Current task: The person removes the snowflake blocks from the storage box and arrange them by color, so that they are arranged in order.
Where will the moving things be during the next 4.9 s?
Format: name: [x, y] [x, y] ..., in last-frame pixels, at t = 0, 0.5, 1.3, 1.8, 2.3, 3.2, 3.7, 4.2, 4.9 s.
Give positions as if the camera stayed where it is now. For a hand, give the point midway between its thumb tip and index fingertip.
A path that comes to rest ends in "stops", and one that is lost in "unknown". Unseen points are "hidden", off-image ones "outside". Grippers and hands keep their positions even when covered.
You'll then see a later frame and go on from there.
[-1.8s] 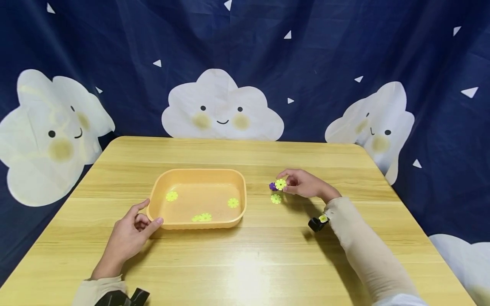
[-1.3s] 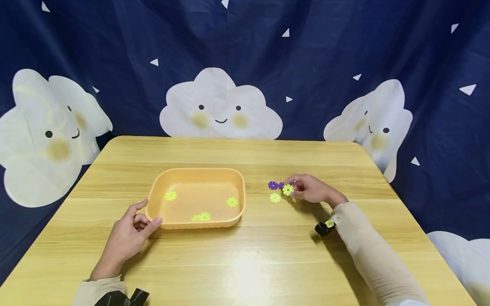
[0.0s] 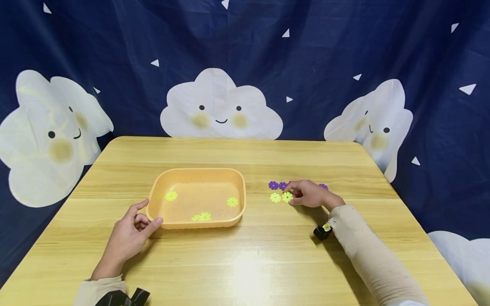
right hand: [286, 200] [286, 200] [277, 193] [264, 187] [249, 184] [215, 178] [197, 187] [188, 192] [173, 199]

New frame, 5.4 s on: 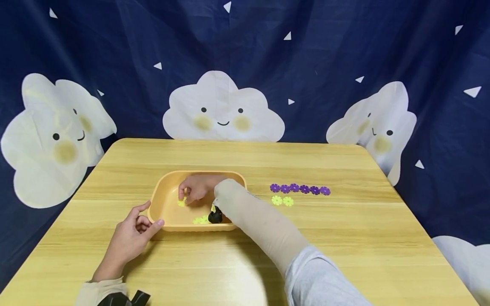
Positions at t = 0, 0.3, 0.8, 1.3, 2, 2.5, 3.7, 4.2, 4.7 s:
yellow snowflake block: [182, 202] [183, 201] [186, 201] [188, 195] [207, 180] [230, 174] [286, 182] [299, 194] [300, 199]
right hand: [180, 203] [178, 204] [182, 204] [183, 198] [201, 183] [226, 176] [285, 184] [297, 195] [299, 200]

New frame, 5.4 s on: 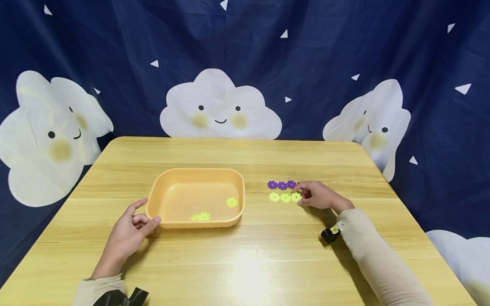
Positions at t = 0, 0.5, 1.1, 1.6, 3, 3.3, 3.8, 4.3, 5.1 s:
right hand: [294, 199] [294, 199] [288, 192] [268, 185] [215, 191] [206, 196] [196, 204] [195, 210] [192, 204]

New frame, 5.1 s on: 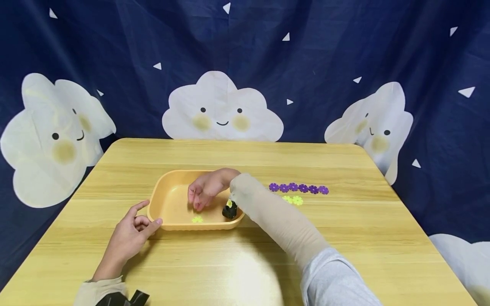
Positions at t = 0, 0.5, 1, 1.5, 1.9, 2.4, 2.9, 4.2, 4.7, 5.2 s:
yellow snowflake block: [197, 219] [195, 213] [197, 203] [197, 204] [197, 203] [197, 203] [196, 201] [223, 178] [251, 174] [280, 179]
right hand: [194, 206] [195, 210] [193, 197] [196, 202] [195, 204] [196, 204] [194, 203] [219, 180] [248, 176] [277, 181]

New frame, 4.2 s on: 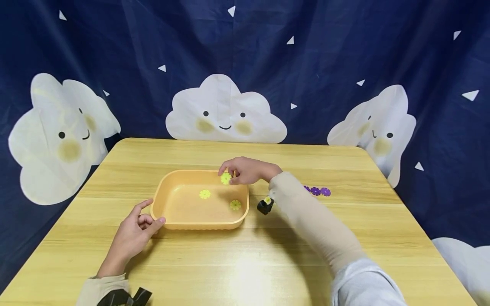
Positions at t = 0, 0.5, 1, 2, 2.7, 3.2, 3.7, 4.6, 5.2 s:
yellow snowflake block: [226, 178] [254, 175] [282, 179] [311, 197] [312, 200] stops
right hand: [222, 180] [251, 176] [279, 182] [309, 198] [309, 202] [309, 202] [309, 203] [281, 183] [251, 177]

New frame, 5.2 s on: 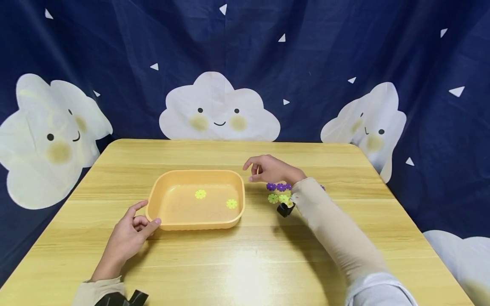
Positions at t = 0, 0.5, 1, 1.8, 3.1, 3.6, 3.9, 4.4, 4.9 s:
yellow snowflake block: [201, 195] [201, 195] [201, 195] [200, 194] [202, 199] [204, 191] [208, 185] [225, 177] [251, 174]
right hand: [245, 176] [224, 179] [208, 183] [198, 196] [201, 201] [198, 197] [203, 190] [220, 181] [247, 176]

